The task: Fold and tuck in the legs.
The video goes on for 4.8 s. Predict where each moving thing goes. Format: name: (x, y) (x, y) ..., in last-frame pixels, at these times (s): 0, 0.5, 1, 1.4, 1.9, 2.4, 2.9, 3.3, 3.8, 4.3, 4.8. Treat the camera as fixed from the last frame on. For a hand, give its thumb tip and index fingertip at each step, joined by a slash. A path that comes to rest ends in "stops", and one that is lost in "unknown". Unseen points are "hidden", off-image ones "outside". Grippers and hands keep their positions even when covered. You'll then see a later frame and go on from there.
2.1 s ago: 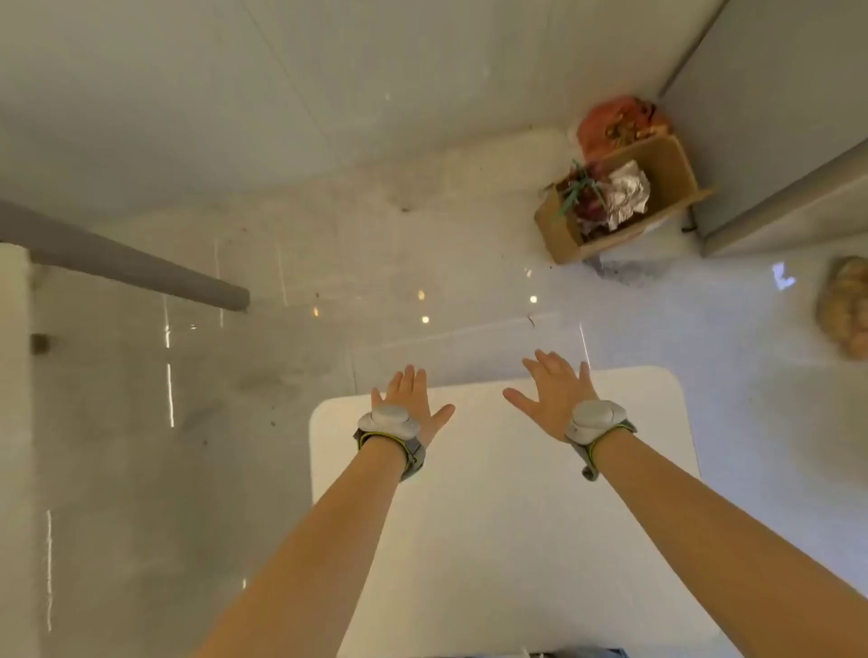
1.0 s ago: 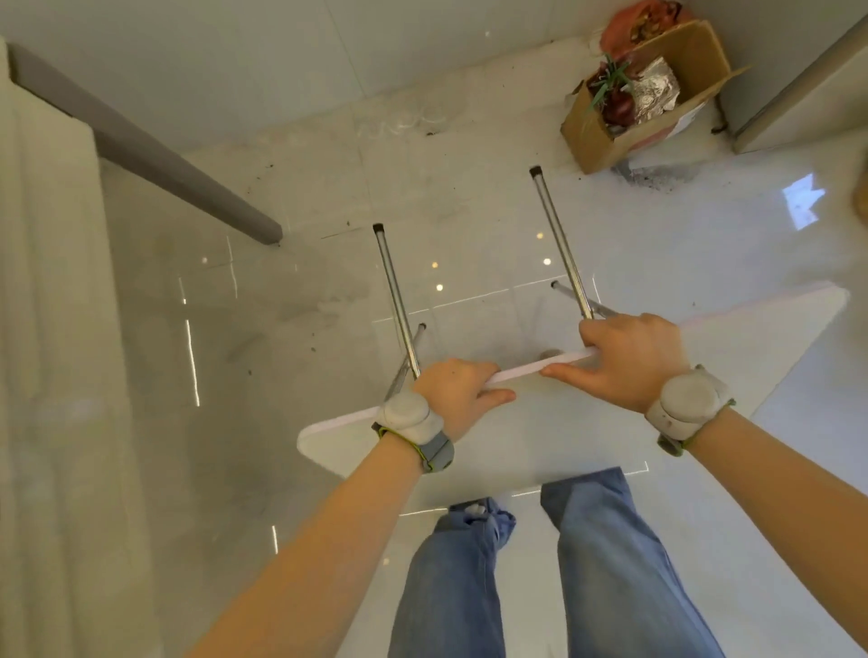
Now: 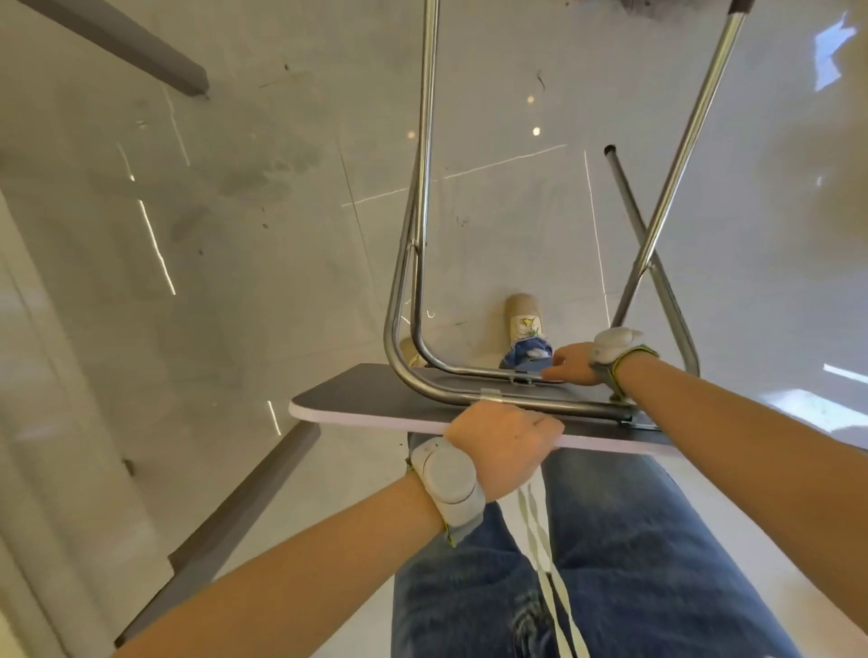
white folding table with metal legs: (509, 396) (518, 410) (511, 423) (529, 414) (542, 424) (545, 422) (526, 412) (538, 407) (553, 392) (523, 360) (530, 363)
left hand: (547, 435)/(551, 427) (548, 476)/(556, 458) (537, 492)/(556, 468) (528, 491)/(554, 458) (537, 517)/(563, 485) (550, 515)/(572, 485) (563, 475)/(573, 458) (575, 447)/(569, 438) (553, 408)/(544, 401) (541, 391)/(541, 384) (536, 380)/(533, 371)
right hand: (542, 371)/(560, 374) (546, 387)/(566, 364) (541, 389)/(556, 369) (555, 393)/(575, 374) (567, 402)/(613, 394) (564, 409)/(596, 397) (564, 394)/(568, 377) (563, 395)/(606, 409) (561, 362)/(598, 383) (552, 355)/(570, 360) (552, 354)/(555, 356)

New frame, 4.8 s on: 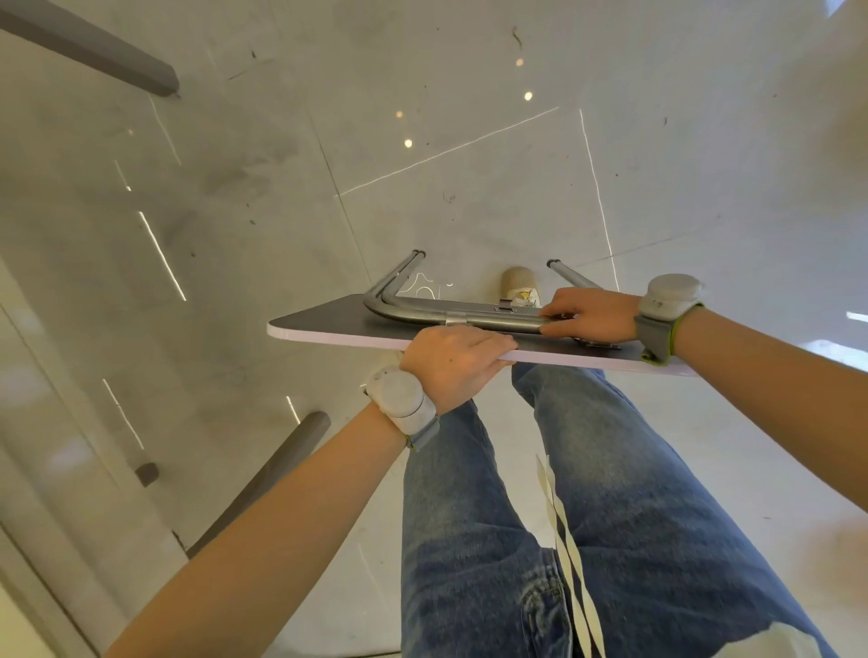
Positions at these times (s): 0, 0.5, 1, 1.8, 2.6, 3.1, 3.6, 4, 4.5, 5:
white folding table with metal legs: (515, 336) (522, 336) (504, 350) (470, 356) (479, 334) (490, 325) (491, 310) (502, 294) (513, 305) (522, 271)
left hand: (510, 353)/(510, 344) (506, 350)/(506, 342) (538, 384)/(536, 373) (522, 413)/(535, 393) (460, 342)/(455, 309) (426, 328)/(428, 294) (436, 318)/(438, 273) (450, 312)/(444, 262) (458, 307)/(447, 259) (466, 266)/(451, 232)
right hand: (534, 325)/(539, 326) (533, 325)/(551, 333) (504, 347)/(552, 362) (466, 359)/(512, 356) (479, 329)/(479, 313) (541, 345)/(547, 329) (545, 329)/(565, 322) (562, 313)/(579, 304) (587, 324)/(583, 303) (593, 280)/(594, 271)

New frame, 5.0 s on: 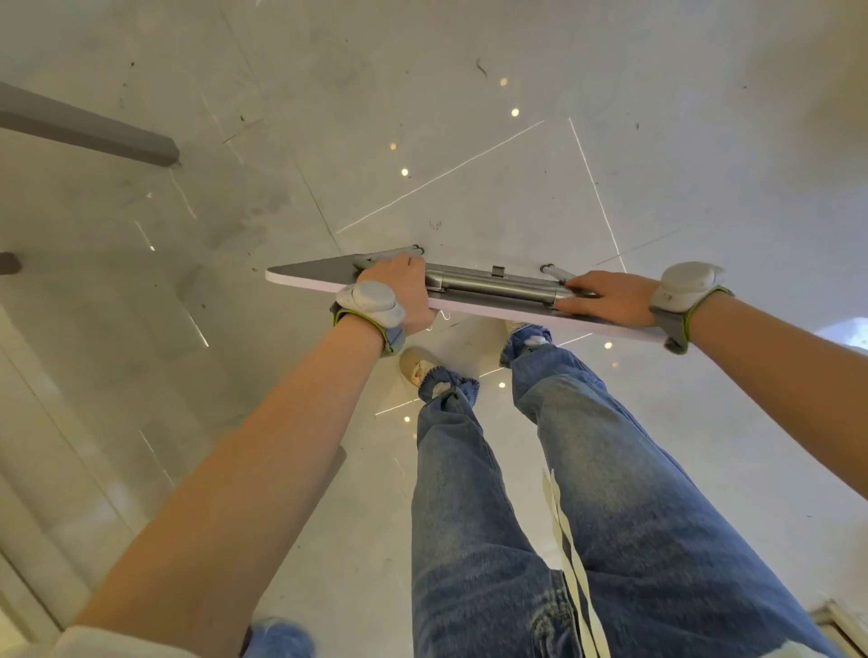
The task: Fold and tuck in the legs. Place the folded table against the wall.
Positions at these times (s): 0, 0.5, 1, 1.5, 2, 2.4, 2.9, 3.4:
white folding table with metal legs: (491, 294) (505, 261) (453, 166) outside outside outside outside outside
left hand: (433, 297)/(418, 266) (407, 261)/(426, 237) (345, 183)/(362, 177) (205, 49)/(221, 44) outside outside outside outside
right hand: (554, 299)/(561, 288) (588, 277)/(551, 240) (524, 142)/(491, 134) outside outside outside outside outside

